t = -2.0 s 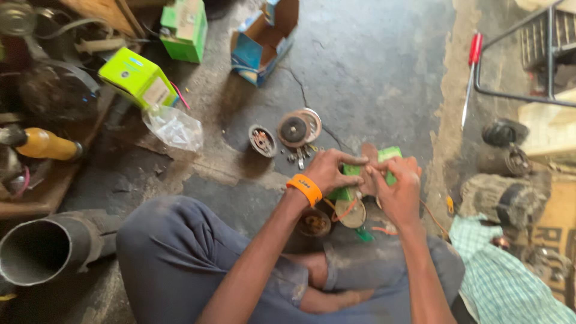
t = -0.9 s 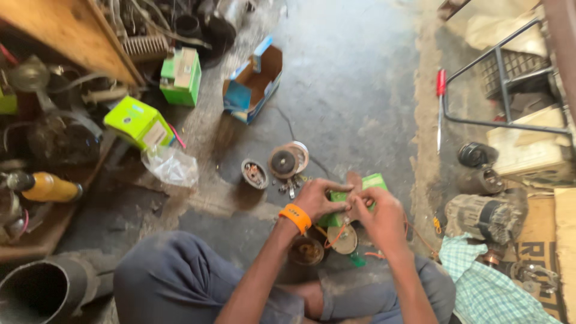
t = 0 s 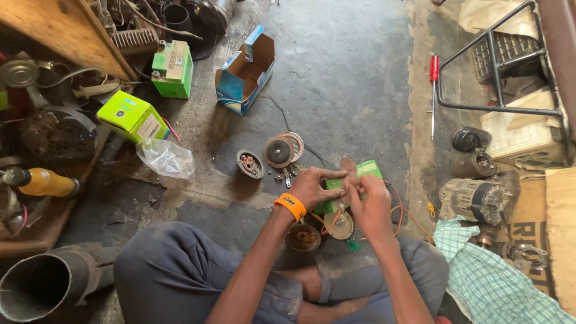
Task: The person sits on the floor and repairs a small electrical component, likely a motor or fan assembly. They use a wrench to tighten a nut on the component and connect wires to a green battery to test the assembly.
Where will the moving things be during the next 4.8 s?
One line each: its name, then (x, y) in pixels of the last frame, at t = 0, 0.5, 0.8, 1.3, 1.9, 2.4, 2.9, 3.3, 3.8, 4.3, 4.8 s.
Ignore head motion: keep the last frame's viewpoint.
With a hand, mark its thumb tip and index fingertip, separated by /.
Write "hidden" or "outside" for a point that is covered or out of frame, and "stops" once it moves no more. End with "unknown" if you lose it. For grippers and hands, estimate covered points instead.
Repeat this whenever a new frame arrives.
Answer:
brown sandpaper strip: (348, 176) (348, 175) (348, 173) (343, 177) (341, 169) (338, 152) stops
green battery with orange wires: (348, 185) (348, 186) (348, 180) (346, 185) (348, 178) (348, 179) (340, 174) stops
left hand: (342, 196)/(343, 174) (343, 193)/(344, 168) (341, 191)/(341, 166) (342, 197)/(336, 173) (351, 203)/(326, 182) (342, 192)/(325, 146) (306, 215)/(316, 208) (281, 212)/(279, 212) (318, 221)/(317, 214) (304, 211)/(297, 207) (298, 224)/(295, 220)
right hand: (349, 188)/(353, 188) (347, 187)/(353, 187) (351, 192)/(356, 193) (350, 186)/(358, 190) (350, 182)/(351, 174) (355, 225)/(355, 217) (338, 234)/(330, 233) (337, 234)/(328, 232) (330, 228)/(320, 236) (336, 226)/(330, 221) (323, 235)/(321, 232)

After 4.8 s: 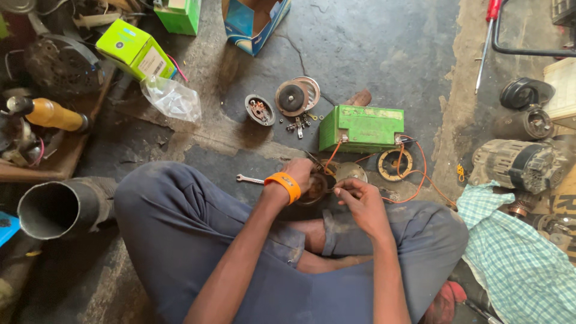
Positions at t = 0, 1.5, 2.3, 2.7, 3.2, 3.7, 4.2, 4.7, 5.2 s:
round metal horn housing: (312, 187) (335, 195) (347, 203) (351, 205) (341, 182) (337, 186) (337, 181) (341, 178) (341, 178)
left hand: (313, 179)/(310, 174) (340, 187)/(337, 187) (356, 193)/(353, 195) (360, 198)/(352, 198) (346, 170)/(351, 171) (341, 169)/(344, 176) (335, 178)/(332, 169) (343, 179)/(338, 170) (345, 182)/(341, 177)
right hand: (337, 191)/(335, 188) (346, 185)/(342, 178) (359, 189)/(347, 181) (362, 188)/(349, 183) (346, 182)/(344, 182) (367, 177)/(365, 178) (359, 179)/(359, 175) (354, 179)/(352, 174) (355, 178)/(355, 172)

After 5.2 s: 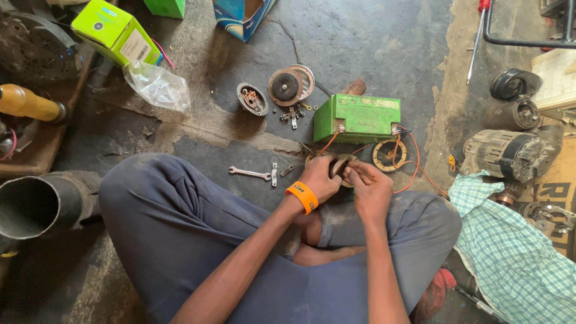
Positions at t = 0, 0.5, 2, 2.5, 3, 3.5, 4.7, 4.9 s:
round metal horn housing: (336, 169) (337, 170) (338, 173) (337, 172) (340, 171) (349, 171) (339, 168) (340, 171)
left hand: (340, 173)/(335, 168) (342, 175)/(338, 172) (340, 178)/(335, 177) (339, 178)/(335, 175) (339, 177)/(339, 172) (341, 176)/(360, 159) (338, 161)/(336, 159) (342, 158)/(332, 166)
right hand: (350, 169)/(349, 164) (348, 169)/(348, 167) (349, 170)/(348, 167) (347, 172)/(347, 171) (349, 171)/(345, 171) (368, 171)/(370, 177) (351, 172)/(353, 167) (349, 173)/(349, 166)

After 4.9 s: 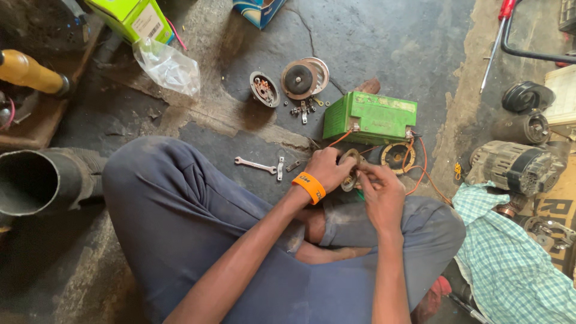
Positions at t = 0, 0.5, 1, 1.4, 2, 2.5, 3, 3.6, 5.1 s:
round metal horn housing: (349, 170) (346, 170) (344, 170) (342, 172) (342, 172) (338, 170) (327, 169) (314, 155) (311, 122)
left hand: (353, 158)/(340, 164) (351, 155)/(341, 165) (350, 154)/(338, 164) (347, 152)/(335, 164) (343, 150)/(333, 163) (341, 148)/(331, 163) (334, 150)/(322, 160) (319, 135)/(306, 142) (312, 113)/(317, 108)
right hand: (359, 173)/(360, 166) (356, 173)/(357, 168) (352, 175)/(352, 168) (348, 176)/(349, 170) (348, 175)/(350, 170) (346, 175)/(347, 171) (337, 177)/(337, 170) (319, 163)/(322, 159) (253, 190)/(251, 182)

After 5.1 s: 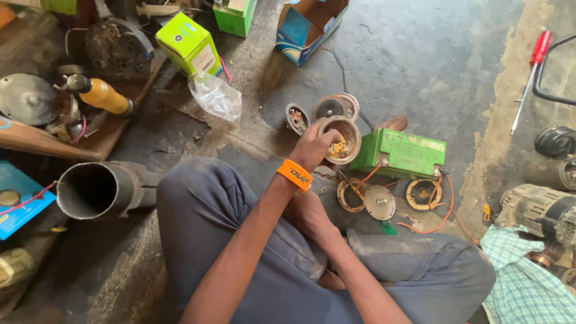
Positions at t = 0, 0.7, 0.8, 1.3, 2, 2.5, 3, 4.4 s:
round metal horn housing: (338, 140) (341, 172) (340, 175) (340, 185) (333, 152) (331, 154) (337, 143) (352, 189)
small silver wrench: hidden (371, 170) (364, 173) (356, 175) (348, 168) (357, 171) (368, 157) (367, 169)
left hand: (340, 132)/(345, 129) (347, 141)/(348, 165) (355, 142)/(354, 168) (358, 153)/(349, 180) (332, 122)/(330, 144) (325, 123)/(341, 134) (326, 118)/(339, 125) (355, 156)/(359, 173)
right hand: (280, 202)/(279, 195) (378, 170)/(379, 150) (369, 173)/(369, 152) (359, 174)/(359, 159) (358, 170)/(357, 178) (366, 172)/(363, 171) (382, 161)/(378, 156) (376, 156)/(376, 147)

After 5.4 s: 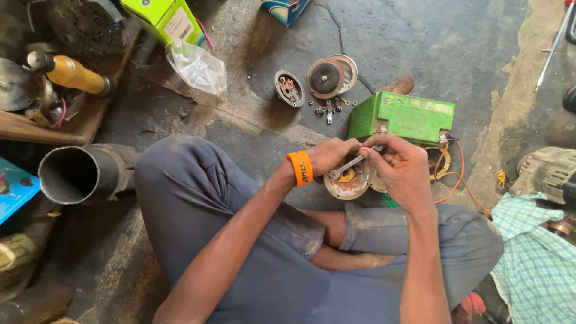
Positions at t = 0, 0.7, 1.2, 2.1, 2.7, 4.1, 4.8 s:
round metal horn housing: (347, 177) (336, 130) (334, 119) (348, 184) (345, 186) (341, 141) (334, 134)
small silver wrench: (354, 162) (345, 152) (368, 139) (358, 163) (351, 171) (350, 150) (357, 150)
left hand: (356, 150)/(360, 154) (327, 100)/(326, 129) (312, 92)/(334, 102) (354, 149)/(360, 169) (354, 152)/(349, 169) (353, 123)/(354, 131) (340, 112)/(348, 121)
right hand: (365, 151)/(367, 145) (358, 160)/(358, 162) (379, 147)/(378, 144) (371, 153)/(372, 141) (362, 166)/(361, 162) (362, 148)/(362, 147) (357, 148)/(356, 148)

